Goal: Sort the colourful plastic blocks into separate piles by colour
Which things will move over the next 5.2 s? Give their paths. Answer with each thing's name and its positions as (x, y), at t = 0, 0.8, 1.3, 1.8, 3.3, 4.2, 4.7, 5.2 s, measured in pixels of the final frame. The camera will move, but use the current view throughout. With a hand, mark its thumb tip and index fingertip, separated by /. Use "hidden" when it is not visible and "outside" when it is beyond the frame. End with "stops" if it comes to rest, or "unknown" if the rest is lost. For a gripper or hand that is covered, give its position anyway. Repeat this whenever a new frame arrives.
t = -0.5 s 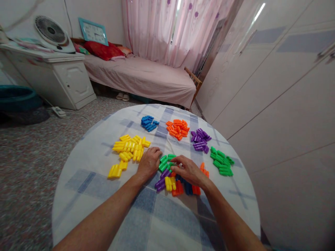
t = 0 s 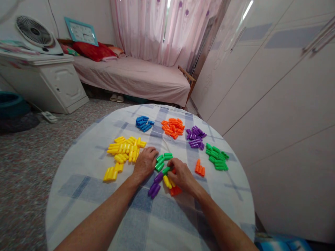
green plastic block: (166, 170) (171, 166) (180, 160) (229, 164) hidden hidden hidden hidden
purple plastic block: (159, 178) (162, 164) (165, 158) (165, 157) (202, 135) hidden hidden hidden
green plastic block: (168, 156) (168, 156) (168, 156) (168, 156) (168, 156) (201, 148) (212, 154) hidden
left hand: (155, 157)/(159, 155) (155, 154)/(160, 152) (165, 159)/(166, 157) (163, 157)/(164, 154) (160, 155)/(162, 153) (161, 156)/(161, 153) (159, 154)/(161, 152) (157, 152)/(158, 146)
right hand: (172, 172)/(168, 168) (175, 168)/(174, 166) (186, 162)/(185, 161) (228, 163)/(228, 161) (202, 137)/(201, 134) (201, 151)/(200, 146) (209, 155)/(209, 151) (165, 164)/(159, 158)

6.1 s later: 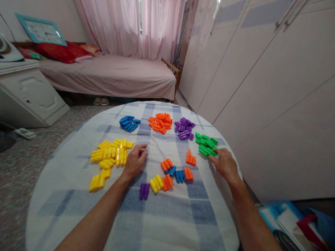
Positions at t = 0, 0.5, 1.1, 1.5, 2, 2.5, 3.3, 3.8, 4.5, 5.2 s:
orange stepped plastic block: (191, 159) (189, 159) (165, 126) hidden hidden hidden hidden hidden hidden hidden
orange plastic block: (188, 174) (188, 174) (188, 174) (188, 174) (184, 153) (166, 129) hidden hidden hidden hidden
blue plastic block: (171, 171) (171, 171) (171, 171) (171, 171) (171, 171) (171, 171) (174, 171) (148, 136) (139, 128) hidden
blue three-prong plastic block: (180, 176) (180, 176) (180, 176) (180, 176) (180, 176) (180, 176) (180, 176) (180, 176) (185, 177) (138, 128)
left hand: (146, 152)/(148, 147) (146, 152)/(148, 147) (146, 152)/(148, 147) (146, 152)/(148, 147) (146, 152)/(148, 147) (146, 152)/(148, 148) (175, 177)/(180, 168) (149, 140)/(153, 132) (182, 183)/(182, 173) (141, 131)/(137, 127)
right hand: (212, 155)/(213, 151) (192, 164)/(185, 155) (164, 130)/(164, 123) (178, 152)/(176, 145) (182, 158)/(180, 149) (169, 129)/(168, 123) (181, 147)/(177, 145) stops

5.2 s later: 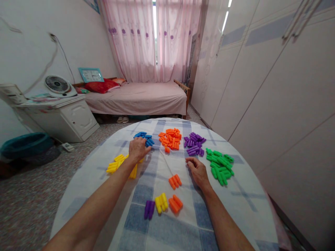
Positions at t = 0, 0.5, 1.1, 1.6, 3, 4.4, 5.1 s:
orange plastic block: (175, 182) (175, 182) (176, 156) hidden hidden hidden hidden
yellow plastic block: (161, 203) (161, 203) (161, 203) (161, 203) (161, 203) (126, 162) hidden
purple plastic block: (149, 209) (149, 209) (149, 209) (149, 209) (149, 209) (149, 209) (182, 157)
left hand: (150, 146)/(147, 142) (160, 173)/(164, 170) (159, 171)/(163, 171) (158, 171)/(162, 171) (159, 171)/(162, 170) (130, 167)/(131, 161) (148, 178)/(152, 176)
right hand: (189, 163)/(186, 161) (179, 177)/(176, 169) (174, 160)/(175, 154) (174, 162)/(175, 156) (173, 164)/(172, 160) (181, 173)/(178, 169) (181, 160)/(181, 152)

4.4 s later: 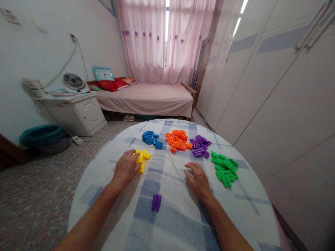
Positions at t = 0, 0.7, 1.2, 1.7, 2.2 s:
orange plastic block: (188, 146) (188, 146) (188, 146) (180, 147) hidden
purple plastic block: (156, 203) (188, 157) (197, 146) hidden hidden
left hand: (140, 162)/(140, 157) (155, 174)/(159, 173) stops
right hand: (187, 172)/(184, 168) (187, 160)/(187, 153) (191, 147)/(192, 146) (174, 150)/(183, 141) (171, 141)/(179, 135)

